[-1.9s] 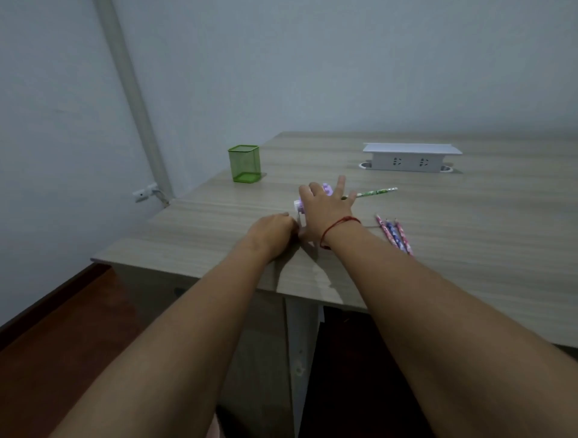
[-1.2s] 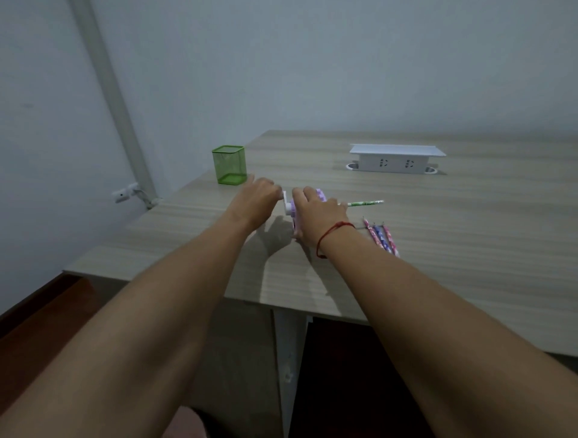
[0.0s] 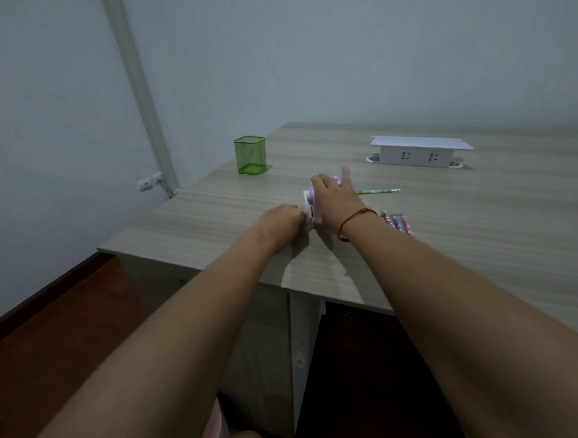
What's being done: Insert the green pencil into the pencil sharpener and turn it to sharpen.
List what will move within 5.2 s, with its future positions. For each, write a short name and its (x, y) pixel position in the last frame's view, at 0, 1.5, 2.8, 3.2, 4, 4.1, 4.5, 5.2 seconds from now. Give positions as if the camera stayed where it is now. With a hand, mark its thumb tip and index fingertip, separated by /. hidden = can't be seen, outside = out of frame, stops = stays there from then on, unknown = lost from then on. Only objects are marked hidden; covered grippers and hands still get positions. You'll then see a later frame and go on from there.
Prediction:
left hand: (300, 223)/(301, 223) (295, 216)/(300, 216) (299, 216)/(298, 213) (301, 180)/(293, 186) (302, 205)/(298, 205) (302, 211)/(301, 213) (299, 211)/(300, 210) (301, 171)/(294, 177)
right hand: (309, 220)/(313, 185) (312, 214)/(318, 183) (312, 212)/(315, 181) (313, 216)/(314, 181) (312, 210)/(318, 182) stops

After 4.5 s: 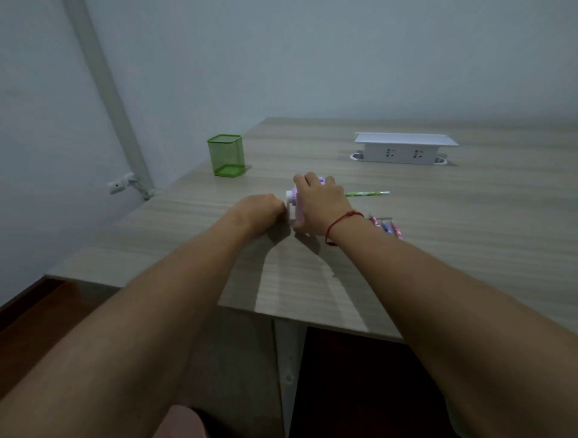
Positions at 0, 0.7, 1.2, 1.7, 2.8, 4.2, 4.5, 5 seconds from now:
purple pencil sharpener: (309, 201) (308, 201) (310, 199) (309, 199) (308, 196) (308, 198) (308, 199) (300, 223)
left hand: (282, 219)/(283, 216) (282, 175)/(275, 182) (281, 203)/(288, 199) (285, 213)/(280, 216) (280, 183)/(280, 185) (282, 218)/(284, 217) (283, 217)/(283, 218) (269, 235)/(268, 238)
right hand: (292, 221)/(298, 183) (297, 218)/(300, 183) (301, 211)/(304, 183) (299, 214)/(301, 188) (298, 210)/(302, 183) (295, 209)/(301, 183) (295, 210)/(302, 185) (278, 244)/(292, 192)

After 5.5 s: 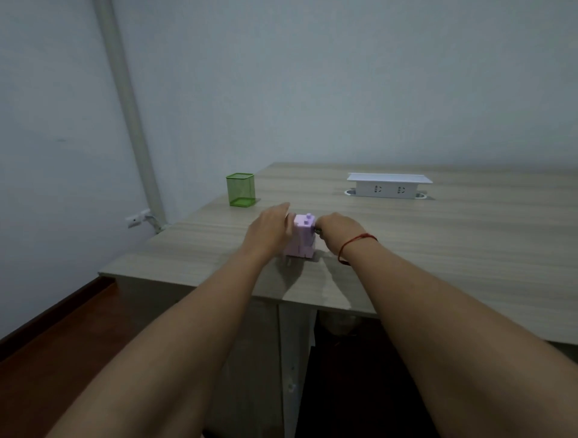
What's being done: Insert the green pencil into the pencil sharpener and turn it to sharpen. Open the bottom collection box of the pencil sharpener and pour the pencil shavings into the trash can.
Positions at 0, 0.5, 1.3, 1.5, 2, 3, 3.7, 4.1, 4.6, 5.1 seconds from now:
purple pencil sharpener: (301, 236) (305, 236) (313, 238) (313, 237) (314, 238) (314, 236) (302, 244) (302, 244) hidden hidden
pink shavings collection box: (303, 250) (303, 250) (303, 250) (303, 250) (303, 250) (337, 246) (233, 191) (118, 301) (135, 408) outside
green patterned pencil: (319, 229) (325, 231) (398, 254) (396, 257) hidden hidden hidden hidden hidden hidden
left hand: (289, 211)/(286, 206) (303, 215)/(301, 224) (308, 215)/(309, 219) (307, 215)/(309, 219) (307, 215)/(312, 218) (309, 212)/(308, 217) (215, 198)/(207, 179) (75, 325)/(70, 305) (106, 422)/(105, 416) outside
right hand: (323, 229)/(317, 224) (336, 223)/(331, 219) (393, 246)/(398, 242) (399, 244)/(399, 244) (327, 255)/(335, 226) (343, 256)/(347, 237) (221, 208)/(235, 183) (93, 329)/(100, 311) (112, 429)/(126, 411) outside

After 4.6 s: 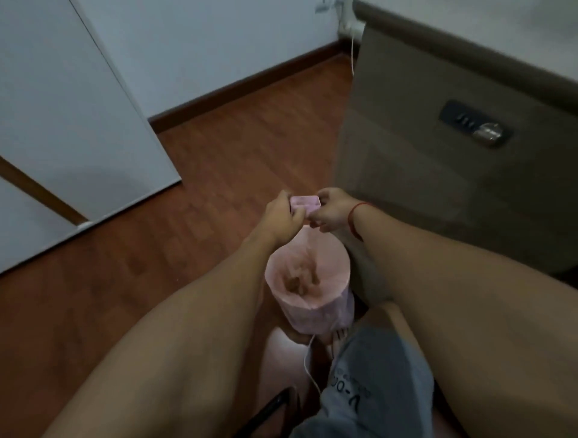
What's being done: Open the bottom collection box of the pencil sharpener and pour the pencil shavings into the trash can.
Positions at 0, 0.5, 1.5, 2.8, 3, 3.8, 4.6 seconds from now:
pink shavings collection box: (305, 205) (303, 238) (300, 231) stops
left hand: (297, 207)/(294, 200) (292, 231)/(296, 237) (293, 221)/(300, 229) (287, 221)/(288, 234) (288, 220)/(291, 231) (288, 218)/(290, 232) (292, 224)/(296, 233)
right hand: (301, 216)/(309, 206) (305, 233)/(306, 238) (304, 220)/(307, 231) (301, 224)/(304, 236) (301, 221)/(303, 233) (301, 218)/(304, 233) (304, 226)/(304, 232)

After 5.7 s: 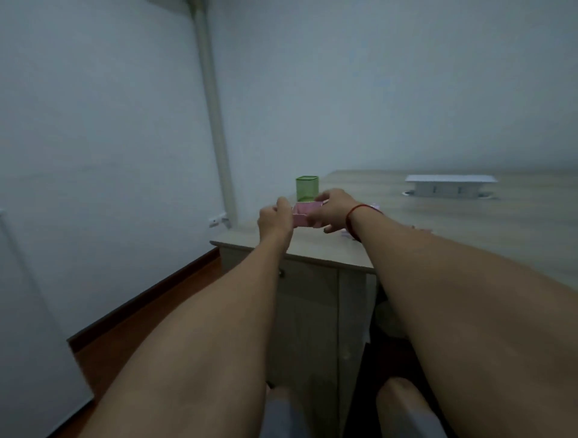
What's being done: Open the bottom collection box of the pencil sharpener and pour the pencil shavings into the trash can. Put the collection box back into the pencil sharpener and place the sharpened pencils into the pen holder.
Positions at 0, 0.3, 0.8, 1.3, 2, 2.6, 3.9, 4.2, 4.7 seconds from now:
purple pencil sharpener: (359, 222) (359, 222) (368, 218) (362, 219) (356, 218) (359, 219) (286, 212) stops
pink shavings collection box: (307, 214) (367, 223) (381, 234) (382, 231) (376, 229) (372, 232) (291, 224) stops
left hand: (282, 200)/(296, 211) (342, 197)/(354, 209) (374, 210)/(367, 200) (365, 210)/(364, 200) (365, 207)/(361, 203) (370, 210)/(362, 203) (273, 198)/(270, 197) (285, 205)/(287, 212) (394, 214)/(392, 221)
right hand: (306, 218)/(311, 206) (371, 225)/(376, 213) (374, 233)/(384, 228) (373, 225)/(390, 221) (364, 227)/(380, 219) (367, 232)/(375, 221) (288, 224)/(303, 212) (344, 219)/(354, 206) (428, 223)/(433, 226)

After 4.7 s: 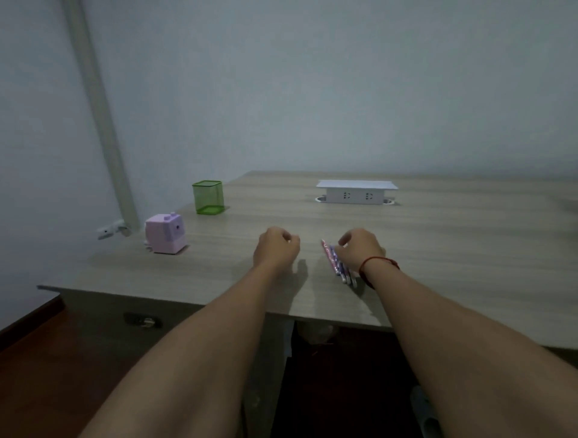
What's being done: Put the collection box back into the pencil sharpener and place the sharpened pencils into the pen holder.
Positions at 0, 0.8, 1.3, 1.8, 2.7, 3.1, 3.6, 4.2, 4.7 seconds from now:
green patterned pencil: (348, 263) (348, 263) (348, 263) (348, 263) (348, 263) (348, 263) (348, 263) (365, 265) (363, 255)
pink patterned pencil: (331, 257) (300, 244) (255, 236) (191, 158) (199, 188) (205, 189) (214, 190) stops
blue patterned pencils: (340, 265) (330, 253) (310, 226) (223, 156) (213, 184) (212, 186) stops
left hand: (296, 235)/(295, 242) (295, 243)/(287, 241) (253, 228)/(252, 229) (191, 148)/(187, 148) (197, 173)/(189, 169) (213, 157)/(202, 156) (300, 230)/(286, 231) (341, 253)/(322, 244) (301, 238)/(299, 231)
right hand: (333, 244)/(338, 245) (327, 244)/(339, 251) (310, 228)/(303, 230) (225, 156)/(224, 159) (212, 172)/(215, 173) (236, 154)/(248, 146) (336, 222)/(339, 222) (358, 259)/(364, 254) (366, 243)/(359, 246)

